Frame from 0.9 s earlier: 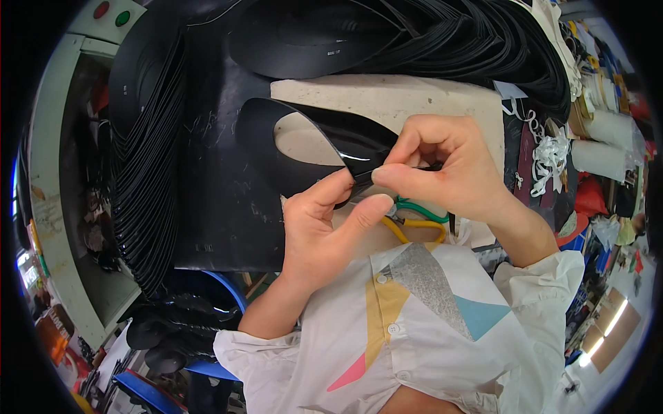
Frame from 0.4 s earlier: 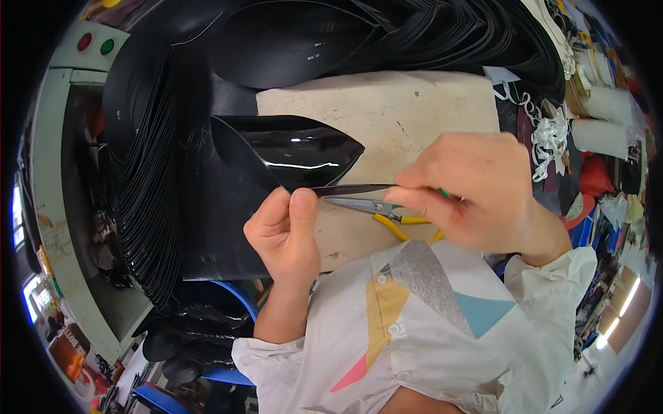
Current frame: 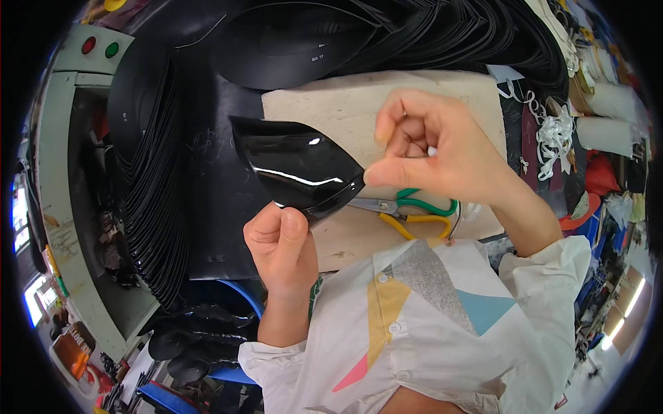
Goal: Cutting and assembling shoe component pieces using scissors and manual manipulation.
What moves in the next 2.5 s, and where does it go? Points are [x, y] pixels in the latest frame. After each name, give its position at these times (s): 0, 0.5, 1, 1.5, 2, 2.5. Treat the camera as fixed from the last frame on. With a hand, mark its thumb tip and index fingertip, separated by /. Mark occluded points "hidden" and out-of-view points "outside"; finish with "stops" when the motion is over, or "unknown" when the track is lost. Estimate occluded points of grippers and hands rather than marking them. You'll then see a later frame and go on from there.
glossy black shoe upper: [298, 169] [284, 176] [278, 158] [288, 166] [285, 160] [249, 164]
thin black trim strip: [456, 215] [368, 204] [388, 123] [392, 114] [387, 107] [343, 120]
green and yellow handled scissors: [399, 209] [399, 209] [399, 209] [420, 203] [404, 203] [408, 195]
left hand: [284, 213]/[305, 218] [307, 219]/[290, 183] [310, 175]/[300, 162] [295, 193]/[296, 161] [303, 187]/[308, 157] [282, 191]/[262, 167]
right hand: [376, 176]/[381, 167] [349, 219]/[356, 206] [497, 130]/[500, 119] [420, 240]/[427, 198] [399, 252]/[418, 197] [406, 227]/[424, 198]

